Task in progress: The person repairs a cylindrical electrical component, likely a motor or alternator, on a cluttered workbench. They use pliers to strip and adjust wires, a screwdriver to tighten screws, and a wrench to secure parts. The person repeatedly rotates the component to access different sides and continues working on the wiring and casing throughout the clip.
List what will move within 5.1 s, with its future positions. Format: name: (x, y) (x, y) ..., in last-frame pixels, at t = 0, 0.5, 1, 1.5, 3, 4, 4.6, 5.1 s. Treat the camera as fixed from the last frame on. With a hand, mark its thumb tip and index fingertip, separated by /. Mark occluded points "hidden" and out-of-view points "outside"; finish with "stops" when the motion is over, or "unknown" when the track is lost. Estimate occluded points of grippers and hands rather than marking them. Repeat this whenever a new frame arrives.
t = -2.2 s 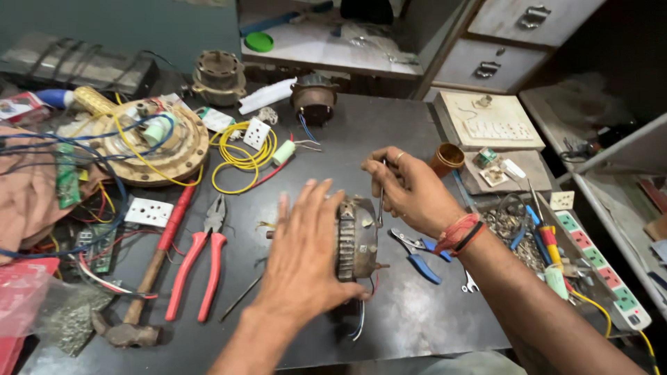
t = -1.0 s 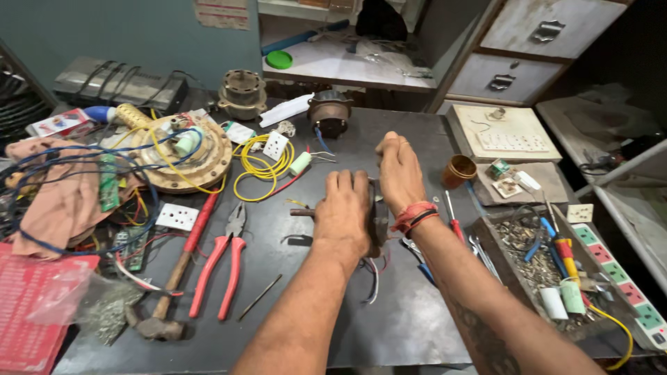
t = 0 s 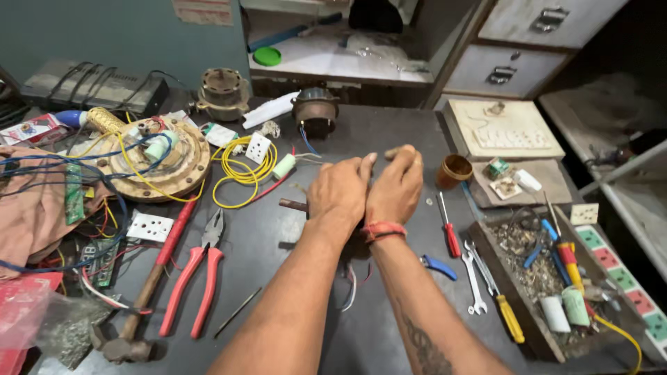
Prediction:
cylindrical metal electric motor: (349, 214) (353, 223) (337, 231) (328, 226) (330, 231) (333, 239) (324, 228) (333, 222)
small silver wrench: hidden hidden hidden hidden (356, 192) (364, 238) hidden hidden
left hand: (366, 156)/(358, 173) (370, 156)/(359, 186) (346, 175)/(335, 181) (338, 169)/(332, 183) (342, 178)/(340, 177) (345, 189)/(340, 185) (347, 183)/(329, 172) (358, 176)/(342, 185)
right hand: (406, 151)/(389, 158) (414, 152)/(386, 157) (394, 136)/(388, 162) (366, 128)/(351, 150) (362, 163)/(360, 194) (368, 264)/(370, 264) (340, 270)/(357, 239) (407, 250)/(400, 249)

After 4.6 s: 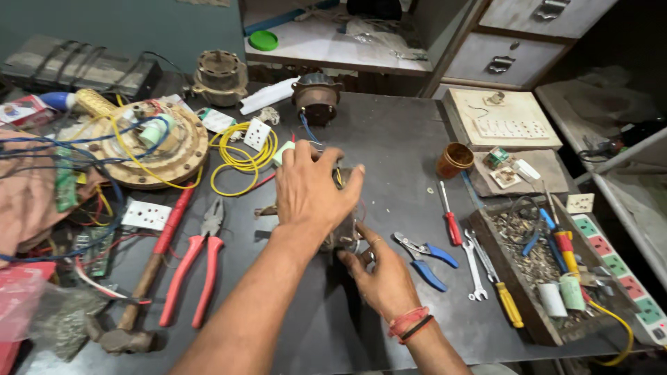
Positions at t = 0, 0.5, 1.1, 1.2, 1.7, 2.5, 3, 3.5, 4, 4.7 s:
small silver wrench: hidden hidden (414, 250) (413, 249) (389, 255) (389, 251) (376, 235) hidden hidden hidden
left hand: (356, 171)/(336, 160) (366, 164)/(349, 173) (343, 154)/(334, 172) (341, 155)/(332, 171) (362, 158)/(345, 170) (366, 164)/(350, 174) (367, 164)/(350, 173) (380, 182)/(353, 175) (394, 193)/(362, 181) (381, 181)/(346, 175)
right hand: (345, 260)/(361, 229) (415, 239)/(406, 238) (408, 251)/(408, 236) (407, 251)/(409, 244) (404, 276)/(401, 256) (396, 269)/(396, 246) (385, 235)/(395, 246) (383, 240)/(389, 260) (369, 256)/(372, 264) (363, 238)/(374, 247)

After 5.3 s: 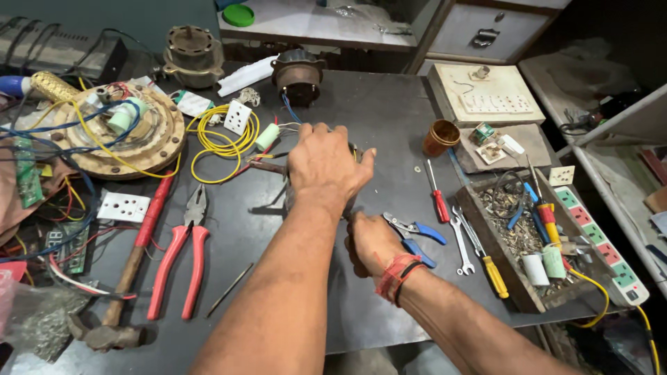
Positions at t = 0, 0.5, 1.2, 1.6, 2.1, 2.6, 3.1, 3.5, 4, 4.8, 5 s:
cylindrical metal electric motor: (323, 179) (323, 176) (315, 165) (319, 170) (318, 175) (312, 168) (308, 179) (307, 184) (299, 189) stops
small silver wrench: hidden hidden hidden hidden hidden (373, 228) (360, 218) stops
left hand: (373, 153)/(341, 144) (373, 150)/(337, 139) (367, 140)/(331, 129) (358, 139)/(322, 132) (358, 129)/(320, 127) (333, 111)/(309, 119) (306, 169)/(308, 146) (307, 178)/(286, 135) (309, 191)/(275, 184) (275, 191)/(266, 181) (272, 183)/(264, 173)
right hand: (355, 214)/(353, 232) (353, 209)/(356, 216) (351, 197)/(340, 226) (344, 200)/(350, 206) (363, 194)/(370, 200) (365, 228)/(369, 219) (364, 227)/(365, 218) (363, 186)/(352, 192) (344, 187)/(337, 186) (345, 193)/(337, 186) (344, 185)/(335, 185)

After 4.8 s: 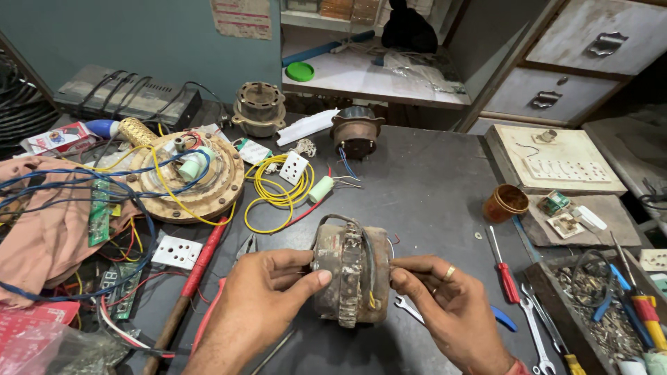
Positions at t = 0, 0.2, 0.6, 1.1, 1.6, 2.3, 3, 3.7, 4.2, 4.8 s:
cylindrical metal electric motor: (350, 273) (349, 271) (347, 268) (349, 269) (351, 266) (366, 242) (351, 237) (365, 247) (365, 248) (370, 244)
small silver wrench: (410, 309) (410, 309) (410, 309) (410, 309) (410, 309) (410, 309) (413, 310) (416, 310) (454, 307) (428, 294)
left hand: (327, 273)/(316, 256) (325, 264)/(315, 248) (316, 254)/(295, 250) (318, 255)/(299, 250) (315, 252)/(300, 257) (327, 256)/(334, 244) (340, 271)/(317, 249) (384, 272)/(332, 213) (401, 211)/(373, 187) (409, 217)/(381, 204)
right hand: (404, 280)/(393, 269) (404, 271)/(391, 268) (396, 307)/(400, 293) (386, 299)/(385, 294) (389, 285)/(374, 261) (405, 270)/(387, 281) (393, 275)/(387, 276) (423, 335)/(432, 320) (444, 305)/(448, 297) (424, 294)/(426, 290)

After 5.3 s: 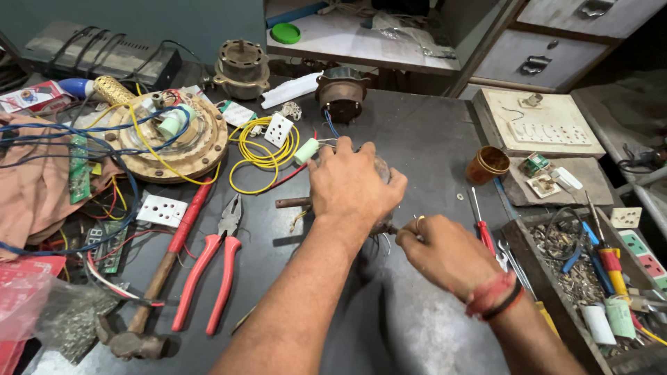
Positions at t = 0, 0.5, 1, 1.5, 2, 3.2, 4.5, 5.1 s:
cylindrical metal electric motor: (352, 198) (352, 192) (345, 192) (350, 213) (349, 216) (340, 210) (350, 215) (353, 218)
small silver wrench: (396, 231) (392, 224) (399, 231) (438, 247) (416, 145) (376, 148) hidden (398, 253)
left hand: (393, 173)/(367, 158) (382, 148)/(351, 147) (371, 151)/(341, 125) (365, 198)/(351, 160) (377, 222)/(345, 165) (380, 219)/(323, 152) (383, 232)/(335, 160) (384, 252)/(338, 163)
right hand: (404, 237)/(408, 241) (385, 239)/(394, 240) (395, 253)/(397, 270) (442, 264)/(434, 257) (420, 135)/(419, 121) (373, 143)/(377, 127) (384, 184)/(382, 175) (406, 269)/(413, 269)

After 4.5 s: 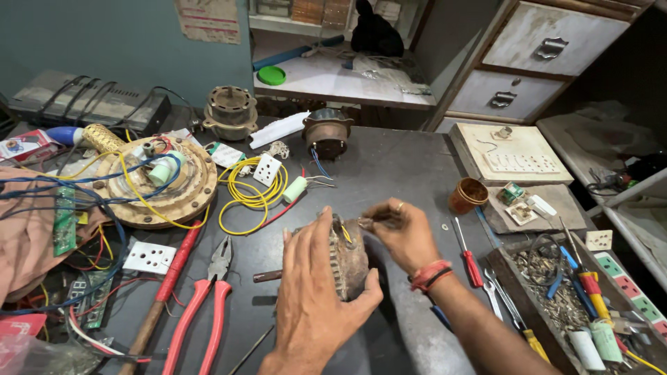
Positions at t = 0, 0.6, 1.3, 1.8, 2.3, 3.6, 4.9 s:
cylindrical metal electric motor: (339, 260) (341, 262) (329, 263) (336, 249) (333, 246) (338, 250) (322, 242)
small silver wrench: hidden (391, 291) (369, 287) stops
left hand: (372, 275)/(321, 208) (374, 294)/(324, 211) (333, 321)/(283, 214) (337, 307)/(280, 214) (324, 288)/(278, 218) (325, 288)/(300, 268) (303, 248)/(281, 210)
right hand: (371, 223)/(368, 215) (398, 307)/(405, 306) (358, 277)/(361, 243) (387, 247)/(371, 242) (362, 250)/(366, 224) (360, 252)/(372, 229) (339, 277)/(351, 236)

